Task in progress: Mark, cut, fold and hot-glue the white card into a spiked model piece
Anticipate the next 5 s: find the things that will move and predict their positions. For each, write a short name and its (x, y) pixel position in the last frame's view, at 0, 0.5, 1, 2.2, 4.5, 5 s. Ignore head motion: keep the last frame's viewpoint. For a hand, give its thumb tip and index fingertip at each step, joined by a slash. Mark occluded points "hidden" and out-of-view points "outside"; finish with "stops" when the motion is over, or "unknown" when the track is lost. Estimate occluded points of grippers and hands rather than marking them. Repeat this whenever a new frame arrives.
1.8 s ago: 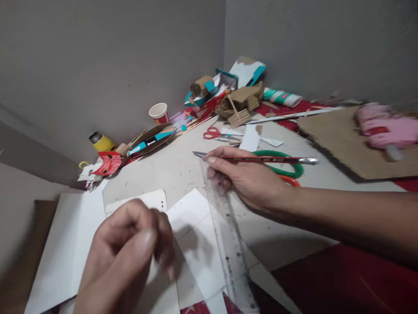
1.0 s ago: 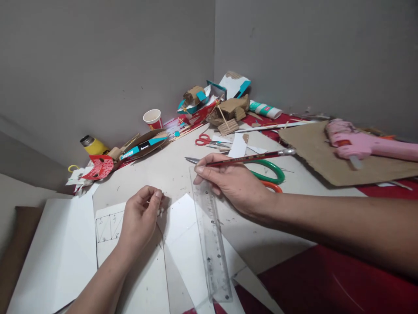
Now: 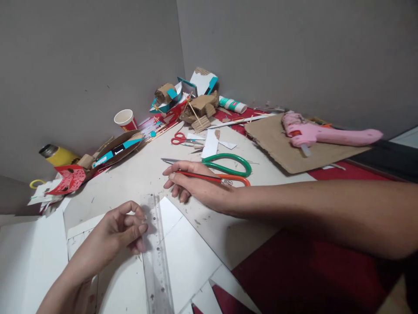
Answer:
clear plastic ruler: (157, 257) (166, 254) (172, 254) (184, 262) hidden (170, 253)
red and black pencil: (199, 177) (199, 181) (198, 183) (199, 183) (204, 188) (205, 188)
left hand: (150, 223)/(143, 223) (158, 222)/(149, 220) (165, 219)/(156, 219) (169, 255)/(175, 229) unknown
right hand: (170, 176)/(166, 177) (167, 180)/(164, 180) (167, 183)/(163, 182) (168, 184)/(164, 185) (167, 190)/(164, 189) (167, 191)/(164, 190)

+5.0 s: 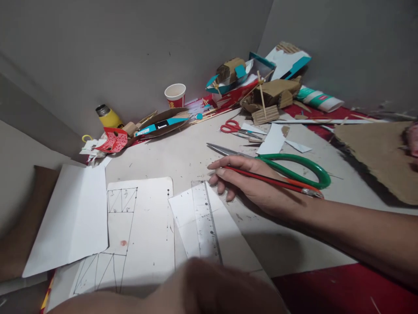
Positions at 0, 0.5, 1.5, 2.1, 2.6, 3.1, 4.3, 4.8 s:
clear plastic ruler: (206, 231) (205, 239) (195, 235) (197, 235) (201, 251) (204, 250) (204, 241) (200, 232)
red and black pencil: (268, 180) (258, 178) (257, 178) (264, 183) (259, 186) (251, 181) (258, 182) (259, 176)
left hand: (245, 286)/(240, 285) (213, 232)/(199, 190) (197, 227)/(194, 214) (197, 229)/(197, 218) (213, 232)/(196, 205) (219, 234)/(188, 204) (209, 218)/(188, 197) (198, 195)/(183, 187)
right hand: (214, 171)/(209, 170) (212, 171)/(207, 169) (216, 168)/(210, 169) (215, 170)/(208, 170) (207, 175)/(207, 172) (207, 177)/(209, 171) (209, 172)/(207, 170) (219, 165)/(212, 163)

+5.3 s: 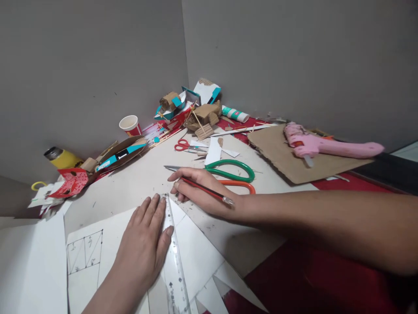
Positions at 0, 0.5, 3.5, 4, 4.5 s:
clear plastic ruler: (173, 257) (178, 254) hidden hidden (189, 260)
red and black pencil: (202, 188) (201, 192) (210, 184) (207, 179) (227, 245)
white card with cut spikes: (186, 251) (186, 251) hidden (203, 246) (202, 257)
large green and orange scissors: (208, 173) (208, 173) (203, 177) (204, 166) (201, 166)
right hand: (177, 185)/(171, 183) (177, 188)/(169, 186) (198, 178)/(183, 176) (192, 171)/(181, 166) (204, 231)/(184, 223)

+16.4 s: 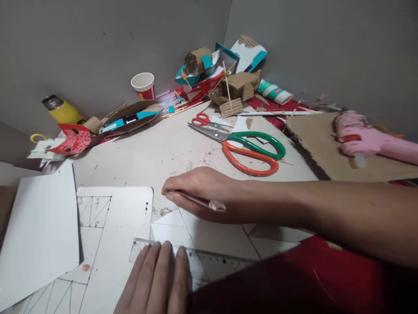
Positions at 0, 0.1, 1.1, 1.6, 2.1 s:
clear plastic ruler: hidden (194, 264) hidden hidden (127, 222)
red and black pencil: (194, 199) (196, 211) (229, 174) (256, 173) (251, 191)
white card with cut spikes: (212, 244) (212, 244) (209, 219) (198, 212) (175, 223)
right hand: (174, 197)/(176, 206) (177, 202)/(182, 210) (181, 186)/(191, 189) (206, 167)/(215, 166) (195, 190)/(204, 182)

